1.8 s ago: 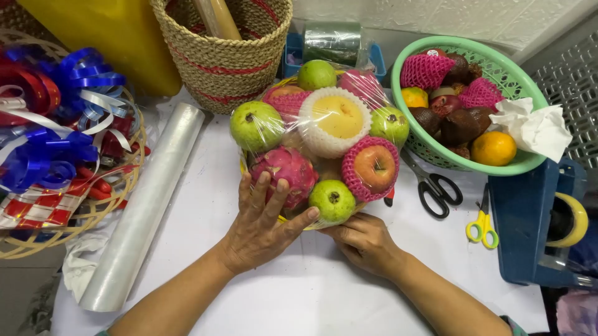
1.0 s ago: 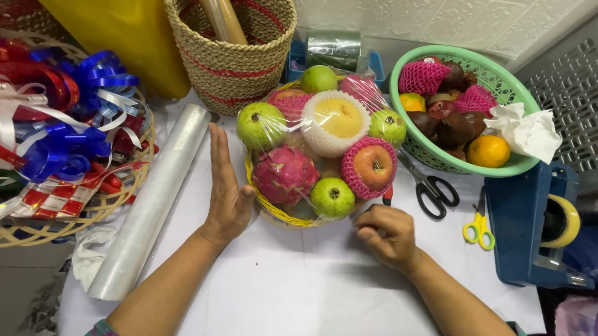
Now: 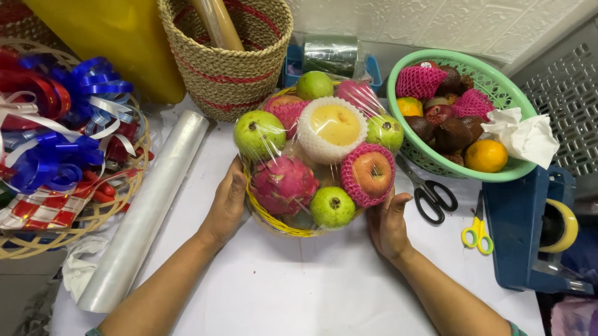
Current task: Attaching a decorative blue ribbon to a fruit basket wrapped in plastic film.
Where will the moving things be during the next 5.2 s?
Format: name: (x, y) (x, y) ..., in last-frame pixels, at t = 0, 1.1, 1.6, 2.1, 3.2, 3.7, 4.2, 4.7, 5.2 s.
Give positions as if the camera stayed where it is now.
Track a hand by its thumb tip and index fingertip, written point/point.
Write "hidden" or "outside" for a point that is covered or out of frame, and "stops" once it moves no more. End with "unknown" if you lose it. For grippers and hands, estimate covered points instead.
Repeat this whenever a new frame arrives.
plastic-wrapped yellow fruit basket: (319, 155) (328, 161) stops
left hand: (244, 165)/(259, 134) (249, 202)/(257, 173) (247, 182)/(276, 151) (293, 225)/(268, 147) (266, 210)/(262, 152) (243, 170)/(262, 139) (226, 151)/(263, 120) (235, 156)/(266, 122) (239, 148)/(276, 119)
right hand: (412, 195)/(377, 156) (439, 165)/(371, 140) (436, 168)/(371, 142) (439, 169)/(377, 140) (434, 169)/(377, 141) (429, 160)/(377, 142) (433, 149)/(381, 135) (427, 143)/(376, 134) (427, 143)/(379, 138)

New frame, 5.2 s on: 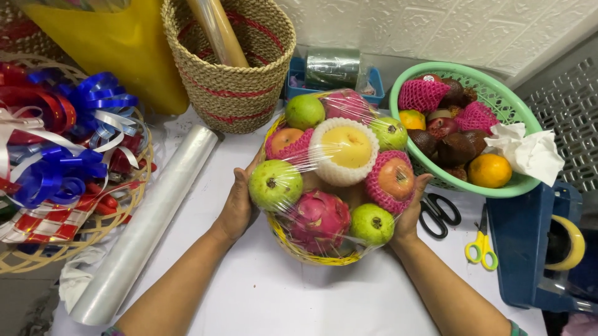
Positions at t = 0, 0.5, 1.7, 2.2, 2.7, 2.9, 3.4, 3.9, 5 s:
left hand: (241, 165)/(279, 134) (230, 170)/(267, 133) (225, 153)/(270, 126) (254, 141)/(275, 125) (268, 133)/(282, 126) (268, 133)/(283, 128) (265, 135)/(285, 135) (267, 134)/(290, 140) (267, 132)/(277, 117)
right hand: (430, 160)/(382, 152) (427, 159)/(379, 150) (444, 182)/(393, 152) (436, 172)/(388, 157) (435, 166)/(386, 151) (436, 164)/(389, 149) (436, 162)/(384, 151) (435, 153)/(383, 149) (435, 156)/(385, 149)

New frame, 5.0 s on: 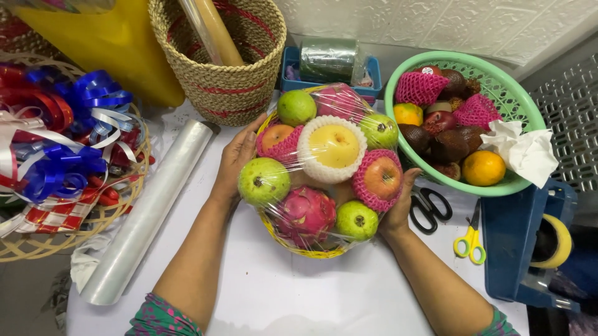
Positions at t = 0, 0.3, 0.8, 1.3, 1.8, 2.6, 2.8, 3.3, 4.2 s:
plastic-wrapped yellow fruit basket: (321, 171) (320, 172) (318, 176) (309, 179) (304, 177) (307, 178) (308, 178) (308, 180) (294, 182)
left hand: (255, 132)/(266, 115) (255, 130)/(270, 115) (251, 129)/(268, 119) (250, 121)/(269, 118) (253, 115)/(268, 121) (237, 113)/(264, 114) (211, 129)/(247, 127) (202, 187)/(242, 157) (174, 168)/(220, 146)
right hand: (416, 160)/(370, 150) (416, 161)/(368, 151) (408, 166)/(382, 168) (396, 178)/(376, 172) (386, 185)/(372, 168) (404, 187)/(389, 157) (414, 180)/(389, 148) (412, 168)/(372, 140) (403, 196)/(375, 163)

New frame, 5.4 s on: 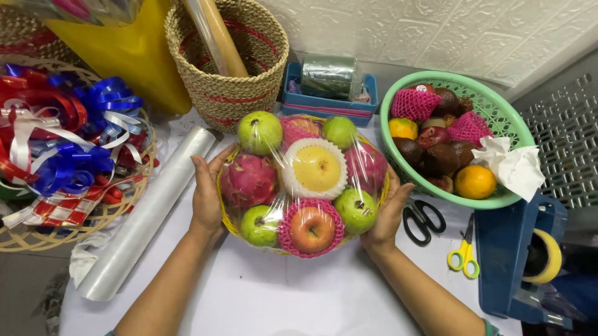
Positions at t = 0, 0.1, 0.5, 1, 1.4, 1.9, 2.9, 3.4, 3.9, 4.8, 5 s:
plastic-wrapped yellow fruit basket: (303, 184) (304, 181) (306, 180) (303, 180) (299, 182) (295, 177) (289, 181) (285, 176) (283, 180) (286, 183) (285, 185)
left hand: (190, 156)/(237, 143) (194, 148)/(241, 138) (219, 141)/(242, 134) (190, 167)/(230, 145) (182, 158)/(231, 141) (178, 146)/(230, 135) (167, 165)/(220, 140) (166, 139)/(229, 127) (166, 144)/(224, 132) (171, 141)/(231, 131) (172, 141)/(233, 131)
right hand: (414, 186)/(379, 159) (412, 188)/(380, 159) (407, 187)/(384, 159) (422, 172)/(377, 145) (418, 180)/(369, 153) (411, 187)/(368, 158) (413, 176)/(360, 151) (411, 183)/(363, 151) (395, 160)/(332, 148) (403, 159)/(339, 154) (394, 156)/(328, 159)

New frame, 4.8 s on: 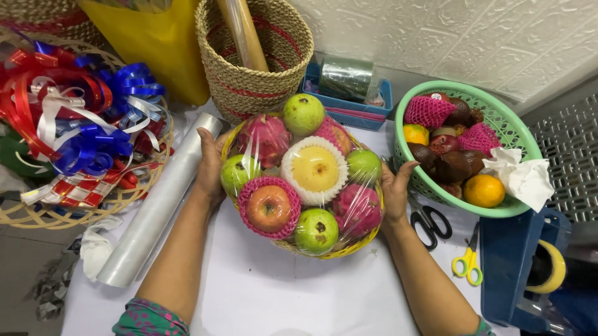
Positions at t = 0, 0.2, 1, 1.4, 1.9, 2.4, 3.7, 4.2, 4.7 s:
blue ribbon bow: (92, 149) (92, 149) (92, 149) (92, 149) (92, 149) (92, 149) (92, 149) (92, 149) (105, 141)
left hand: (194, 129)/(250, 125) (196, 130)/(253, 125) (221, 129)/(262, 125) (213, 128)/(262, 128) (216, 128)/(262, 127) (214, 130)/(263, 130) (210, 126)/(259, 126) (188, 124)/(227, 110) (108, 150)/(76, 129)
right hand: (421, 163)/(356, 154) (413, 158)/(346, 158) (404, 162)/(354, 155) (402, 162)/(356, 163) (402, 161)/(352, 161) (404, 158)/(353, 164) (407, 161)/(353, 161) (408, 162)/(355, 164) (404, 161)/(358, 167)

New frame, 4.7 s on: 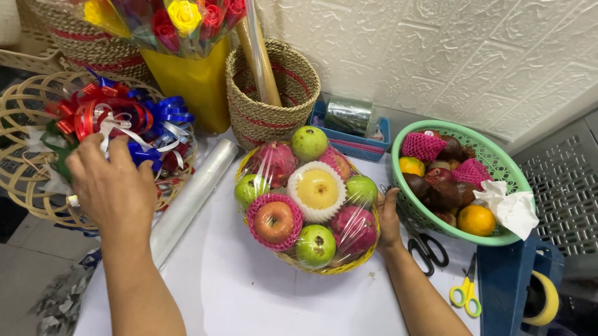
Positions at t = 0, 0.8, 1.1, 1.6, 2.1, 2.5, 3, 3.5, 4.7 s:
blue ribbon bow: (140, 157) (140, 160) (142, 158) (172, 165) (172, 165) (172, 165) (172, 165) (172, 165) hidden
blue ribbon bow: (171, 112) (171, 112) (171, 112) (171, 112) (171, 112) (163, 118) (149, 96) (160, 76) (212, 101)
left hand: (142, 164)/(122, 144) (62, 103)/(77, 113) (51, 106)/(77, 109) (162, 120)/(155, 94) (148, 126)/(147, 124) (154, 130)/(128, 127) (119, 108)/(131, 93) (160, 120)/(156, 90) (204, 116)/(189, 101)

